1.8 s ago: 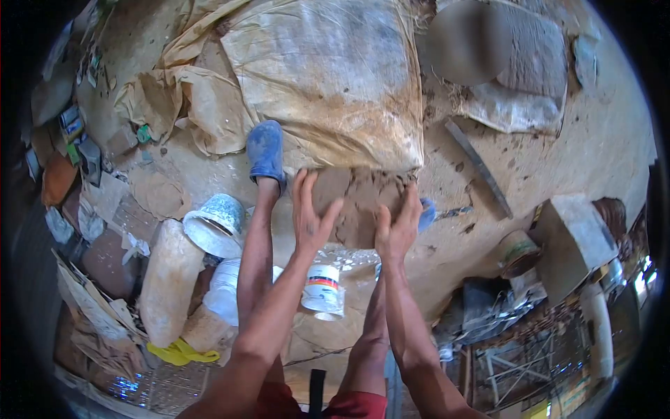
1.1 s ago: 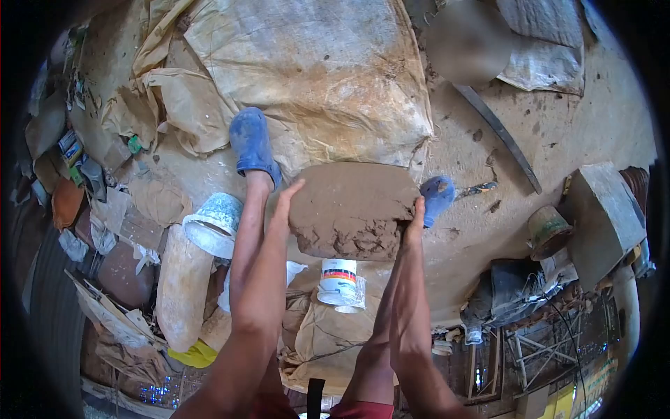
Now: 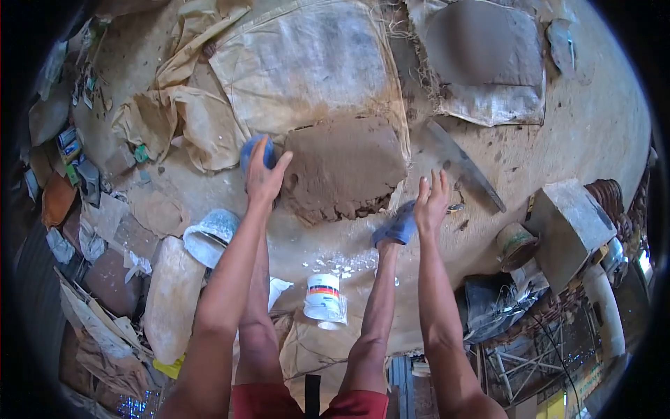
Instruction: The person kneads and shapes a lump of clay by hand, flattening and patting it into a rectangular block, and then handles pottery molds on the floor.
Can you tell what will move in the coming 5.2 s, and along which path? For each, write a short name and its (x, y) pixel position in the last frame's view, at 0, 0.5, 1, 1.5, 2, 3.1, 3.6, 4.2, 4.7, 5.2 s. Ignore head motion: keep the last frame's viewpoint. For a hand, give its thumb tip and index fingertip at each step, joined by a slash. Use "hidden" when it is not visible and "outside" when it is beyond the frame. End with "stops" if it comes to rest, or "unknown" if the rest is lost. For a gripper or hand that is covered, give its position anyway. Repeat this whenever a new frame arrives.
brown clay block: (343, 170) (341, 177) (356, 237) (356, 238) (354, 286) (360, 252) (354, 220) (361, 301) (344, 195) (344, 172)
left hand: (285, 152)/(260, 141) (312, 151)/(293, 145) (306, 240)/(300, 240) (311, 222)/(322, 232) (288, 259)/(284, 255) (302, 191)/(291, 180) (317, 180)/(329, 191) (314, 284)/(310, 268) (309, 205)/(274, 173) (317, 125)/(295, 131)
right hand: (419, 180)/(436, 171) (369, 146)/(381, 137) (410, 232)/(403, 217) (408, 223)/(399, 215) (428, 275)/(424, 258) (379, 283)/(399, 283) (424, 203)/(418, 213) (430, 276)/(414, 267) (402, 190)/(414, 173) (358, 123)/(381, 121)

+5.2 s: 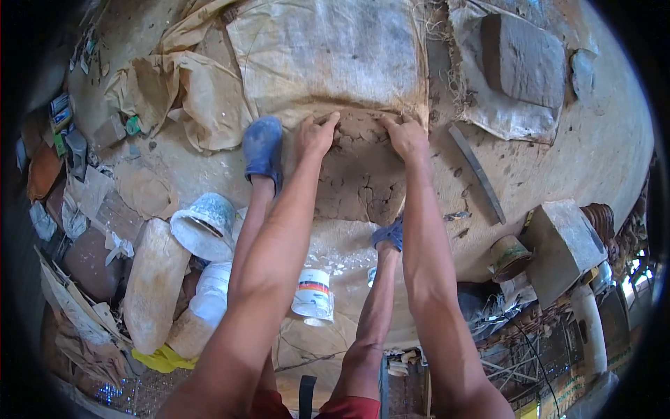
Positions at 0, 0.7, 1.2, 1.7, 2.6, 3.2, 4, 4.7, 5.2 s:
brown clay block: (359, 168) (368, 244) (364, 323) (360, 201) (381, 323) (354, 121) (359, 207) (369, 235) (357, 210)
left hand: (337, 113)/(308, 117) (320, 221)/(329, 227) (311, 317)/(317, 318) (277, 169)/(273, 180) (330, 317)/(297, 275) (300, 83)/(261, 78) (296, 216)/(287, 202) (324, 222)/(325, 218) (287, 189)/(295, 196)
right hand: (384, 117)/(405, 119) (426, 235)/(411, 228) (433, 340)/(414, 328) (465, 223)/(454, 208) (448, 333)/(439, 308) (430, 108)/(443, 103) (430, 218)/(438, 201) (433, 214)/(411, 214) (454, 207)/(441, 207)

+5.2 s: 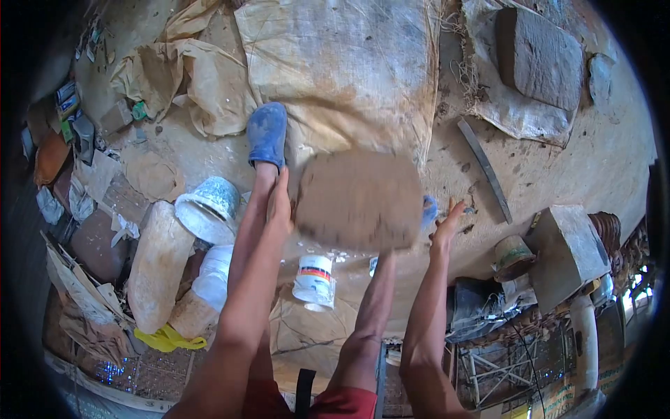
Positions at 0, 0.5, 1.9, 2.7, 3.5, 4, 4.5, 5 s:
brown clay block: (359, 200) (361, 194) (369, 235) (370, 151) (366, 217) (354, 237) (359, 257) (364, 259)
left hand: (289, 176)/(298, 183) (321, 169)/(316, 170) (335, 219)/(338, 214) (323, 156)/(282, 134) (328, 227)/(293, 195) (294, 229)/(318, 236) (322, 256)/(325, 255) (312, 235)/(326, 237)
right hand: (458, 204)/(446, 203) (425, 169)/(403, 168) (419, 224)/(406, 221) (433, 169)/(452, 156) (408, 228)/(431, 202) (407, 236)/(396, 231) (408, 266)/(399, 259) (426, 262)/(417, 250)

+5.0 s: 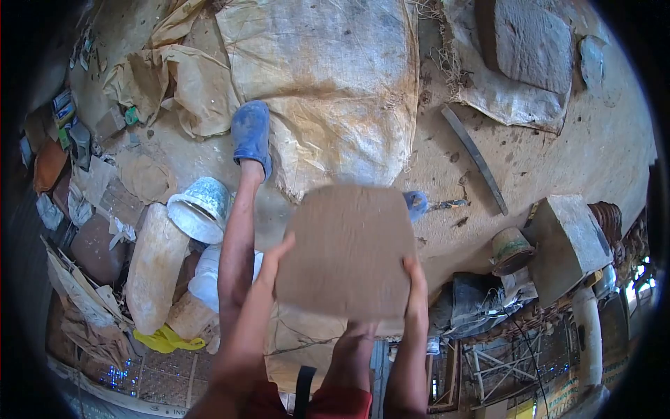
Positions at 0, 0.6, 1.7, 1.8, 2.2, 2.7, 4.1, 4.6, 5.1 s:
brown clay block: (347, 252) (344, 193) (345, 143) (345, 143) (344, 150) (350, 222) (340, 191) (341, 194) (347, 257)
left hand: (293, 229)/(309, 232) (300, 157)/(313, 168) (286, 140)/(264, 132) (286, 112)/(266, 111) (308, 115)/(289, 108) (287, 224)/(291, 213) (251, 171)/(253, 180) (299, 159)/(304, 167) (314, 220)/(311, 183)
right hand: (409, 254)/(402, 243) (402, 166)/(386, 173) (423, 146)/(434, 133) (416, 122)/(431, 115) (387, 114)/(404, 103) (414, 233)/(418, 216) (451, 181)/(440, 178) (399, 167)/(384, 171) (418, 297)/(408, 280)

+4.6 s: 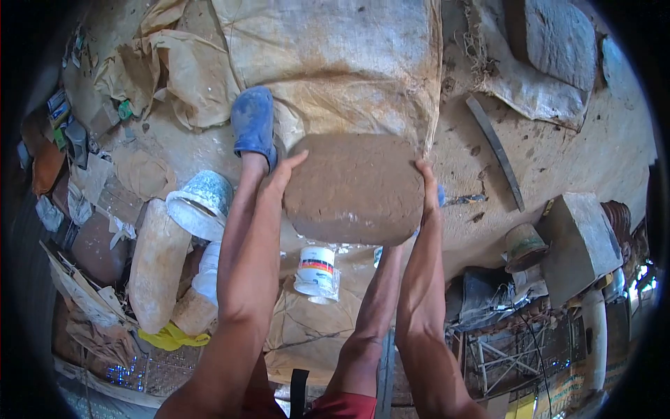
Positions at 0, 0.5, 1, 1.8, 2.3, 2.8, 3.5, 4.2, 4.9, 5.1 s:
brown clay block: (354, 189) (362, 261) (352, 126) (361, 210) (370, 224) (372, 226) (386, 264) (360, 112) (369, 221) (374, 218)
left hand: (308, 150)/(313, 159) (328, 225)/(323, 181) (288, 42)/(258, 31) (330, 224)/(285, 196) (320, 244)/(314, 227) (325, 191)/(348, 191) (294, 241)/(310, 230) (315, 40)/(295, 50) (316, 251)/(301, 228) (327, 250)/(312, 230)
right hand: (420, 161)/(402, 165) (437, 303)/(426, 283) (413, 226)/(404, 208) (406, 222)/(429, 175) (434, 253)/(428, 220) (418, 185)/(403, 189) (460, 231)/(453, 209) (380, 35)/(406, 38) (424, 251)/(438, 229) (435, 242)/(441, 223)

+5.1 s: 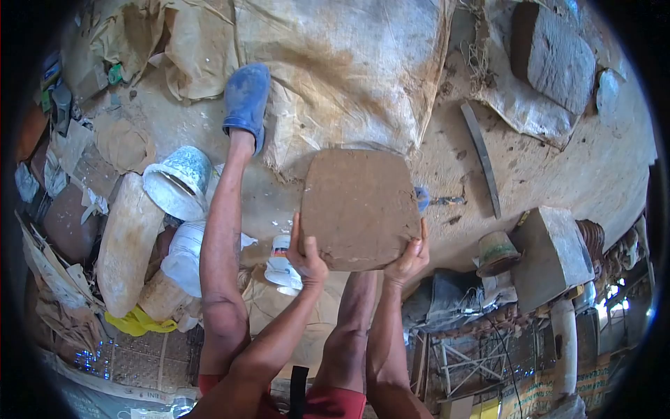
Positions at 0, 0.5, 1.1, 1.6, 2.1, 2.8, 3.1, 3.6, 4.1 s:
brown clay block: (359, 208) (345, 204) (347, 204) (373, 244) (354, 178) (346, 182) (354, 214) (356, 201) (351, 125)
left hand: (313, 235)/(296, 214) (282, 208)/(284, 192) (283, 167)/(294, 171) (339, 222)/(327, 202) (331, 148)/(330, 125) (288, 151)/(304, 157) (300, 197)/(303, 188) (270, 179)/(276, 156) (293, 66)/(278, 69)
right hand: (421, 236)/(426, 219) (391, 241)/(406, 227) (433, 193)/(418, 192) (432, 238)/(413, 229) (366, 212)/(410, 229) (410, 144)/(405, 150) (411, 211)/(411, 186) (425, 229)/(441, 187) (434, 99)/(449, 97)

